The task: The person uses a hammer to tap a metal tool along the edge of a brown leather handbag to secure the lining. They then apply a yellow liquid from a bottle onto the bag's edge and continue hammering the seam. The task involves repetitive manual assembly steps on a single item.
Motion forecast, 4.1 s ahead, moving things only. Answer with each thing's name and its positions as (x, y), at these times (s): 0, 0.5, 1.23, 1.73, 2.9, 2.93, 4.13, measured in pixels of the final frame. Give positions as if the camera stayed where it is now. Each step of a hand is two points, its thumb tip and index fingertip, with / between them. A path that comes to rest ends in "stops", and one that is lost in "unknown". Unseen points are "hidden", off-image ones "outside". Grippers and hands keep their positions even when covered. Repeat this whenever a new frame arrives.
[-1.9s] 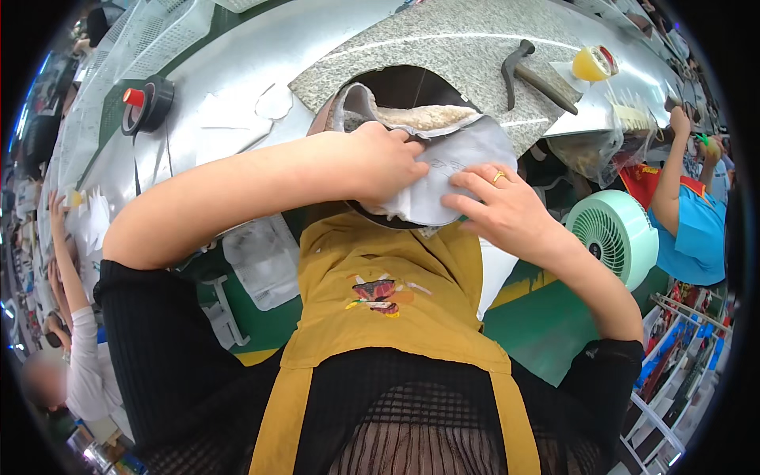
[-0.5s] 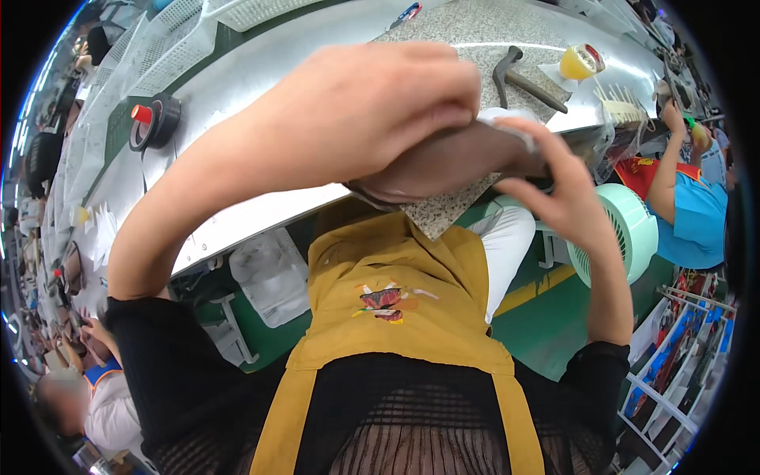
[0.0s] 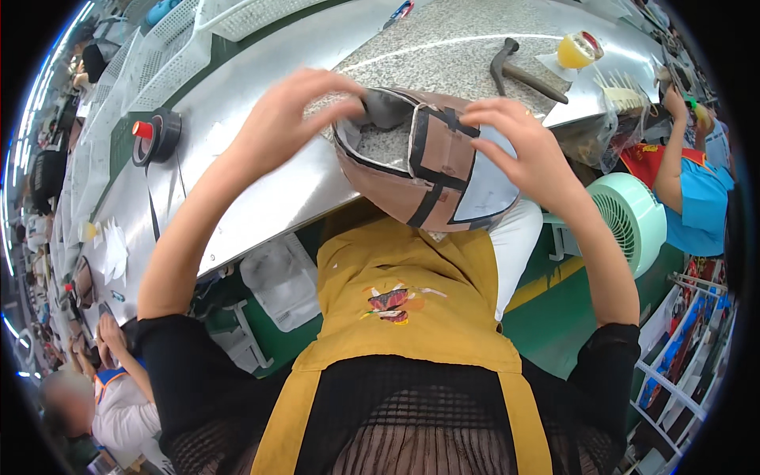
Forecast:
brown leather piece with grey lining: (425, 160) (421, 203) (509, 272) (446, 266) (456, 243) (456, 243) (461, 247)
metal hammer: (520, 76) (520, 76) (520, 76) (520, 76) (520, 76) (520, 76) (501, 76)
left hand: (350, 117)/(357, 89) (371, 204)/(378, 183) (522, 261)/(512, 263) (440, 244)/(439, 238) (449, 218)/(460, 210) (449, 218)/(460, 209) (444, 229)/(463, 216)
right hand: (483, 145)/(470, 121) (507, 167)/(498, 164) (561, 240)/(554, 232) (495, 226)/(484, 219) (481, 212)/(483, 207) (480, 213)/(482, 207) (508, 78)/(512, 69)

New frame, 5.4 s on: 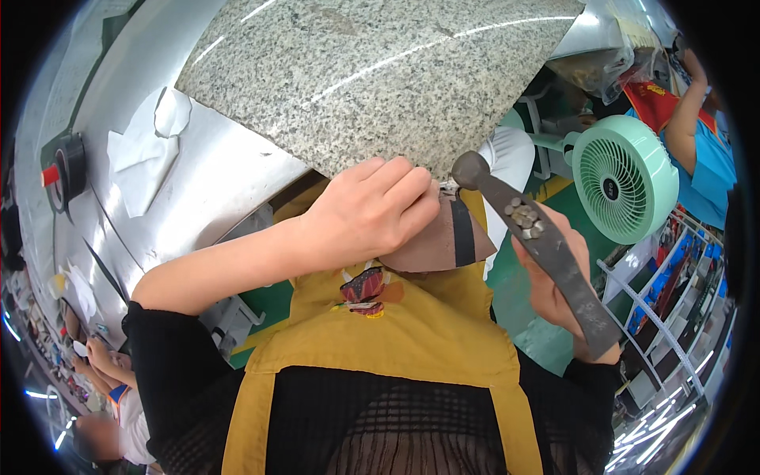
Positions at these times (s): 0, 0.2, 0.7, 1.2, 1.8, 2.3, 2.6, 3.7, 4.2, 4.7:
brown leather piece with grey lining: (439, 237) (438, 237) (432, 236) (425, 234) (420, 238) (418, 243) (417, 239) (419, 238) (414, 239) (428, 236)
metal hammer: (531, 230) (522, 223) (522, 223) (491, 223) (471, 239) (480, 231) (473, 236) (487, 239) (462, 233) (495, 229)
left hand: (400, 210)/(427, 192) (400, 212)/(425, 195) (398, 206)/(421, 193) (388, 205)/(408, 188) (387, 207)/(407, 197) (379, 216)/(401, 202) (373, 217)/(391, 205) (368, 223)/(384, 212) (378, 213)/(378, 204) (405, 201)/(411, 192)
right hand: (504, 252)/(490, 203) (506, 253)/(496, 201) (501, 243)/(487, 203) (493, 249)/(476, 200) (480, 250)/(463, 209) (487, 248)/(466, 205) (474, 258)/(457, 210) (462, 259)/(447, 210) (461, 255)/(442, 212) (488, 244)/(479, 214)

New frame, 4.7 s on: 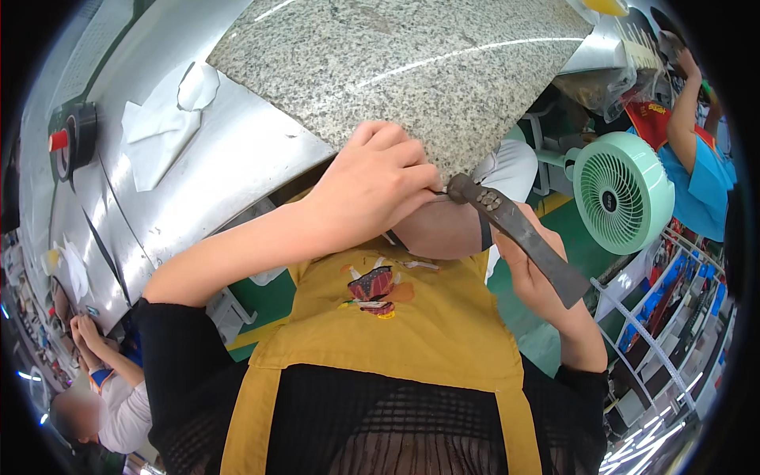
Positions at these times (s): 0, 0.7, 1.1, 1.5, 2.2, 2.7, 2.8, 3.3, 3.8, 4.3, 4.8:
brown leather piece with grey lining: (442, 228) (432, 231) (436, 231) (430, 230) (422, 237) (426, 235) (427, 232) (434, 233) (440, 226) (432, 232) (432, 236)
metal hammer: (508, 221) (482, 238) (491, 224) (484, 227) (469, 243) (482, 224) (504, 217) (525, 203) (514, 217) (483, 235) (488, 233)
left hand: (421, 194)/(428, 185) (400, 202)/(421, 191) (393, 203)/(416, 195) (390, 199)/(410, 190) (389, 202)/(406, 196) (383, 203)/(397, 196) (383, 203)/(397, 197) (414, 214)/(415, 199) (406, 204)/(423, 192) (403, 206)/(423, 192) (396, 206)/(417, 196)
right hand: (499, 238)/(492, 209) (484, 251)/(475, 209) (495, 235)/(483, 213) (480, 249)/(472, 206) (471, 254)/(464, 219) (475, 241)/(462, 208) (481, 240)/(469, 203) (509, 226)/(496, 202) (507, 231)/(501, 209) (489, 246)/(477, 209) (492, 252)/(474, 204)

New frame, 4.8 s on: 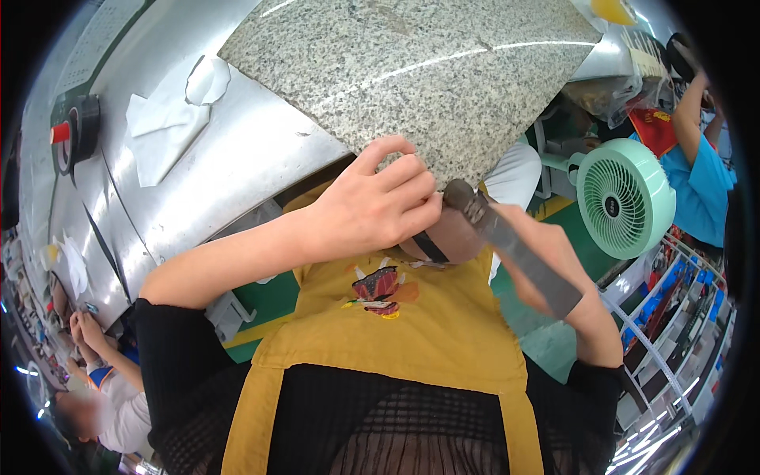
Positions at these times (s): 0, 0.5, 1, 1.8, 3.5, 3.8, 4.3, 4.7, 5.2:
metal hammer: (500, 234) (513, 225) (518, 226) (470, 241) (499, 230) (486, 239) (493, 238) (500, 222) (523, 220)
left hand: (409, 205)/(430, 195) (404, 204)/(423, 201) (398, 207)/(416, 198) (400, 201)/(410, 197) (403, 205)/(425, 197) (404, 201)/(423, 194) (399, 204)/(417, 199) (408, 204)/(416, 191) (442, 196)/(446, 187)
right hand: (503, 253)/(487, 205) (502, 245)/(487, 206) (496, 249)/(482, 204) (476, 252)/(464, 210) (503, 235)/(491, 214) (486, 250)/(476, 217) (493, 254)/(478, 216) (488, 244)/(478, 216) (515, 237)/(509, 207)

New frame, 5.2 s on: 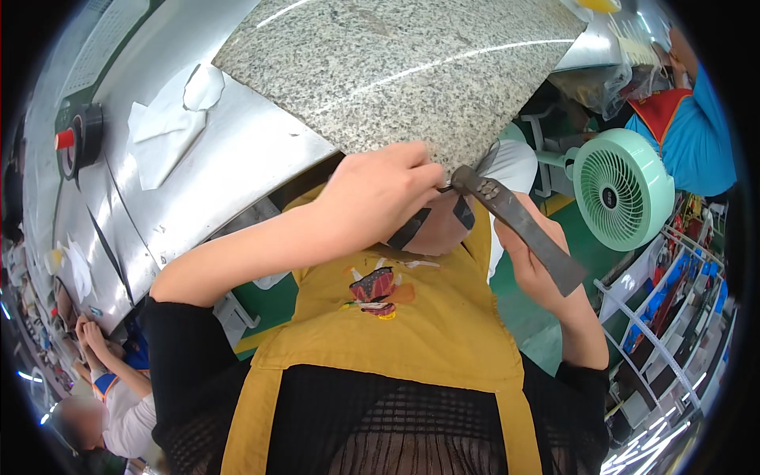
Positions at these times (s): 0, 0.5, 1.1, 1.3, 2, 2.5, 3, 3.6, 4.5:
metal hammer: (511, 211) (517, 209) (512, 216) (506, 213) (490, 218) (491, 216) (525, 200) (516, 207) (514, 216)
left hand: (429, 192)/(433, 183) (405, 208)/(427, 193) (396, 202)/(419, 191) (397, 202)/(417, 191) (392, 205)/(409, 195) (386, 202)/(404, 195) (401, 201)/(406, 189) (415, 199)/(431, 185) (399, 206)/(427, 188)
right hand: (503, 229)/(496, 200) (509, 230)/(496, 201) (497, 227)/(484, 196) (496, 232)/(482, 199) (485, 235)/(473, 209) (479, 238)/(465, 197) (504, 224)/(493, 202) (508, 219)/(501, 202) (497, 235)/(482, 192)

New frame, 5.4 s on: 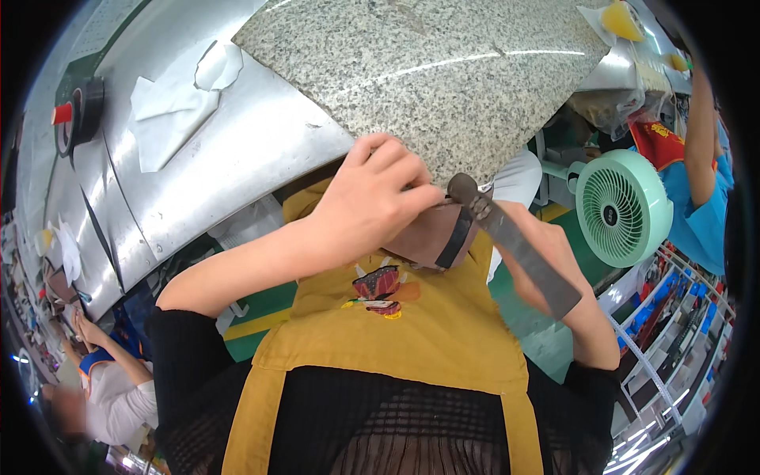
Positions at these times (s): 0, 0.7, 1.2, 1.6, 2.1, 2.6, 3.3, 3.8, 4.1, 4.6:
brown leather piece with grey lining: (430, 235) (433, 236) (431, 234) (428, 238) (430, 236) (426, 231) (417, 242) (436, 222) (436, 230) (445, 232)
metal hammer: (503, 230) (506, 228) (523, 219) (505, 233) (510, 227) (501, 219) (504, 196) (530, 207) (537, 217) (549, 213)
left hand: (408, 207)/(431, 195) (409, 211)/(428, 199) (426, 196)/(445, 188) (415, 205)/(435, 196) (411, 205)/(429, 198) (426, 206)/(427, 190) (445, 210)/(439, 201) (444, 190)/(450, 178) (438, 195)/(452, 185) (430, 205)/(455, 187)
right hand: (500, 243)/(487, 208) (492, 246)/(486, 202) (517, 229)/(513, 221) (509, 233)/(499, 216) (502, 252)/(496, 207) (488, 238)/(482, 207) (477, 214)/(484, 184) (514, 221)/(516, 196) (517, 227)/(522, 194) (526, 234)/(524, 198)

